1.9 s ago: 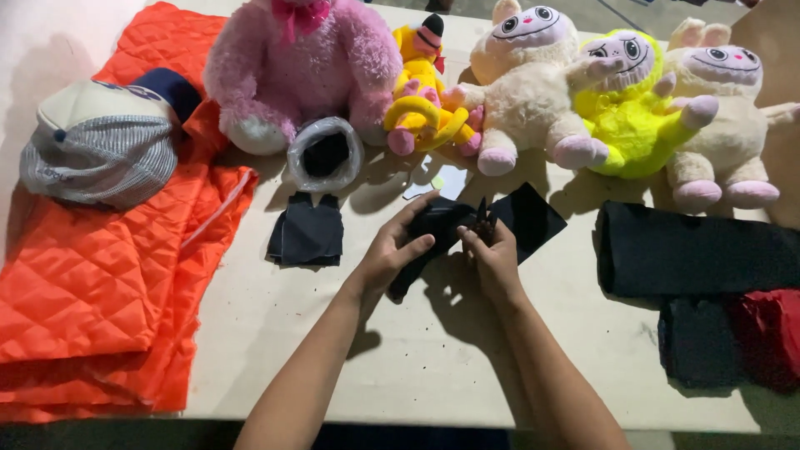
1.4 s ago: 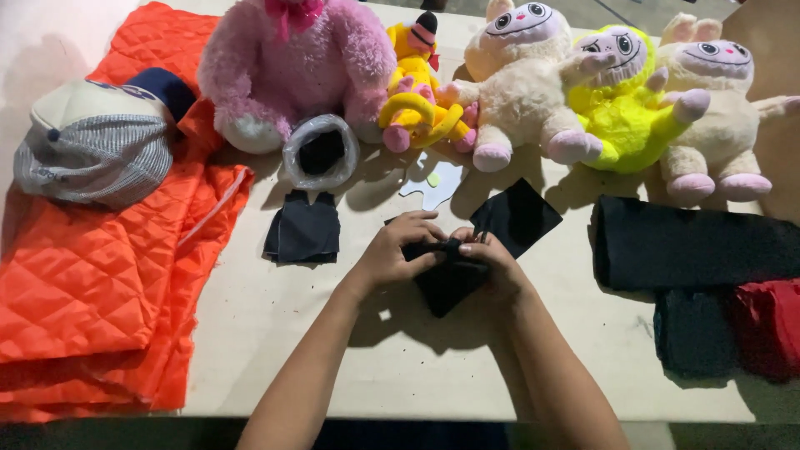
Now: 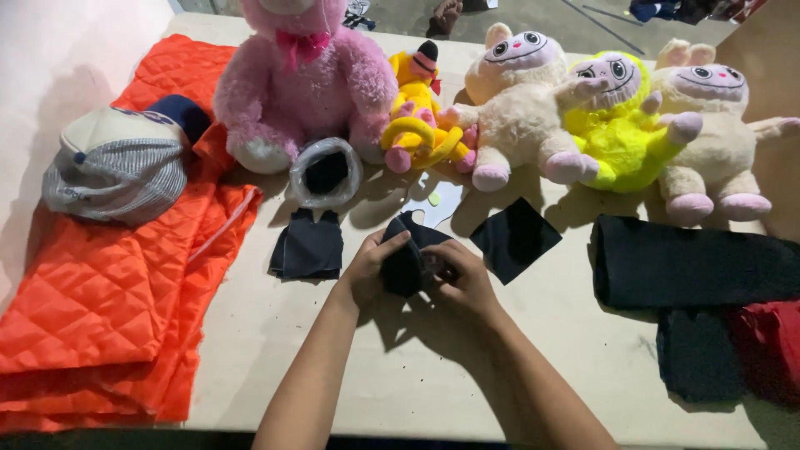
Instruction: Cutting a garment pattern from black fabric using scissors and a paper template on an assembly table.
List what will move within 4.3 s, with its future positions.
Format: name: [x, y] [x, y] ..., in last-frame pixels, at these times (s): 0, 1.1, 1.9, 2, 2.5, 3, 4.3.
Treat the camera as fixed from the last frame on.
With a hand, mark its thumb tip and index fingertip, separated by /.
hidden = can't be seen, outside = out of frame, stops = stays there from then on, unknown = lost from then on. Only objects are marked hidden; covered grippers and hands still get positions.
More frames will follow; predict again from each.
small scissors: [438, 266] [464, 247] [461, 255] [466, 253] [475, 249] [485, 243] [476, 246]
left hand: [416, 233]/[412, 243] [410, 244]/[427, 223] [399, 219]/[400, 191] [398, 222]/[398, 189] [403, 224]/[401, 189] [392, 218]/[400, 195] [422, 232]/[424, 212]
right hand: [430, 276]/[420, 252] [457, 248]/[449, 236] [454, 250]/[444, 237] [456, 248]/[447, 238] [468, 244]/[460, 234] [468, 236]/[463, 227] [461, 243]/[453, 234]

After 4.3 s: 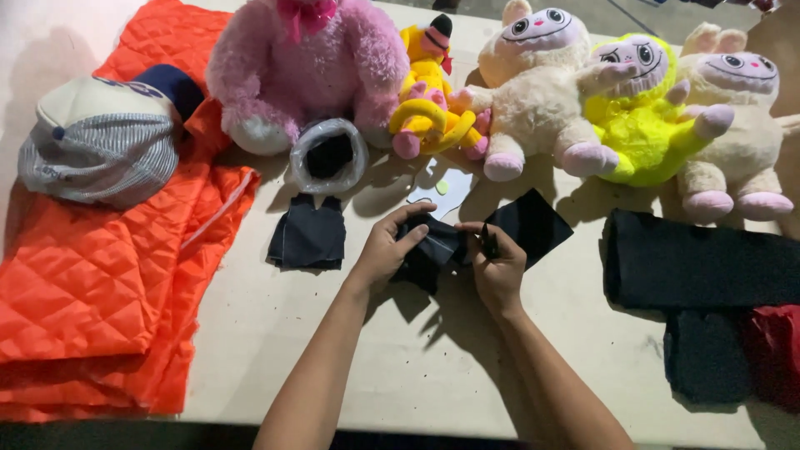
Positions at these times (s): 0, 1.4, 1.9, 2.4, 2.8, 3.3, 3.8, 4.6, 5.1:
black fabric piece: [430, 250] [416, 232] [413, 229] [414, 227] stops
small scissors: [486, 240] [443, 250] [440, 248] stops
left hand: [430, 224]/[433, 202] [436, 247]/[419, 190] [430, 240]/[409, 179] [432, 241]/[397, 168] [430, 240]/[390, 164] [429, 244]/[389, 165] [436, 248]/[398, 167] [438, 251]/[401, 168] [432, 247]/[393, 165]
right hand: [470, 236]/[463, 226] [450, 241]/[438, 261] stops

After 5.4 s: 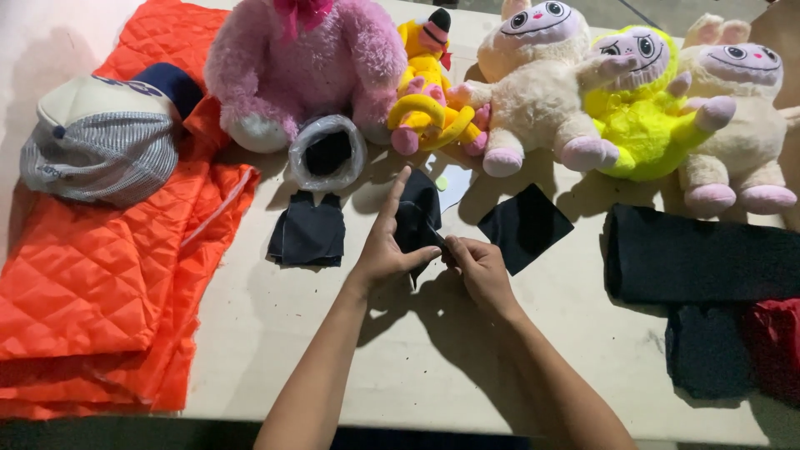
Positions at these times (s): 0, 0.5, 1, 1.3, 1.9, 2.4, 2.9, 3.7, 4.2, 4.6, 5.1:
black fabric piece: [418, 219] [422, 221] [422, 222] [424, 222] [427, 224] [430, 227] [434, 229] [442, 235] [421, 229] [432, 248] [431, 247]
small scissors: [440, 241] [442, 243] [442, 242] [444, 243] [445, 240] [445, 239] [447, 239] [448, 238] [477, 227] [481, 226] [480, 235]
left hand: [438, 249]/[401, 165] [440, 255]/[407, 168] [441, 257]/[410, 169] [443, 256]/[410, 169] [446, 258]/[413, 168] [451, 264]/[419, 172] [455, 272]/[424, 174] [462, 281]/[433, 181] [433, 262]/[393, 164] [430, 229]/[432, 195] [428, 228]/[433, 207]
right hand: [453, 237]/[447, 266] [452, 237]/[449, 267] [454, 237]/[448, 266] [455, 237]/[445, 261] [457, 237]/[446, 260] [457, 237]/[446, 257] [456, 238]/[447, 259] [460, 235]/[451, 260] [469, 232]/[468, 222] [468, 228]/[466, 227] [472, 231]/[471, 219]

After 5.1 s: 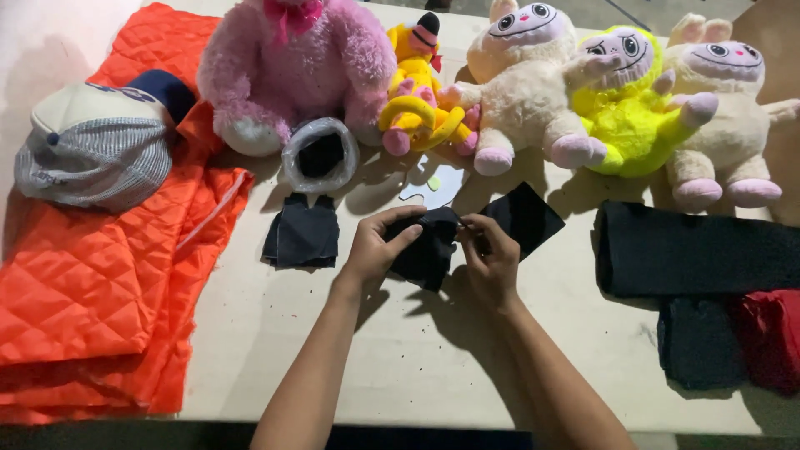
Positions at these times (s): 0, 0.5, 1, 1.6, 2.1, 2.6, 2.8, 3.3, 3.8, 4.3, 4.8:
small scissors: [471, 234] [439, 240] stops
left hand: [421, 227]/[425, 206] [423, 231]/[424, 202] [425, 240]/[426, 206] [430, 245]/[428, 204] [430, 246]/[428, 201] [430, 249]/[425, 200] [436, 253]/[433, 204] [434, 252]/[431, 200] [435, 256]/[431, 199] [442, 262]/[439, 204] [445, 268]/[446, 212]
right hand: [464, 229]/[462, 218] [439, 244]/[433, 234] [445, 236]/[432, 241] [442, 237]/[433, 239] [444, 238]/[434, 238] [446, 238]/[433, 246] [446, 238]/[433, 245] [445, 237]/[432, 244] [446, 240]/[434, 250] [449, 242]/[438, 250] [442, 237]/[442, 257]

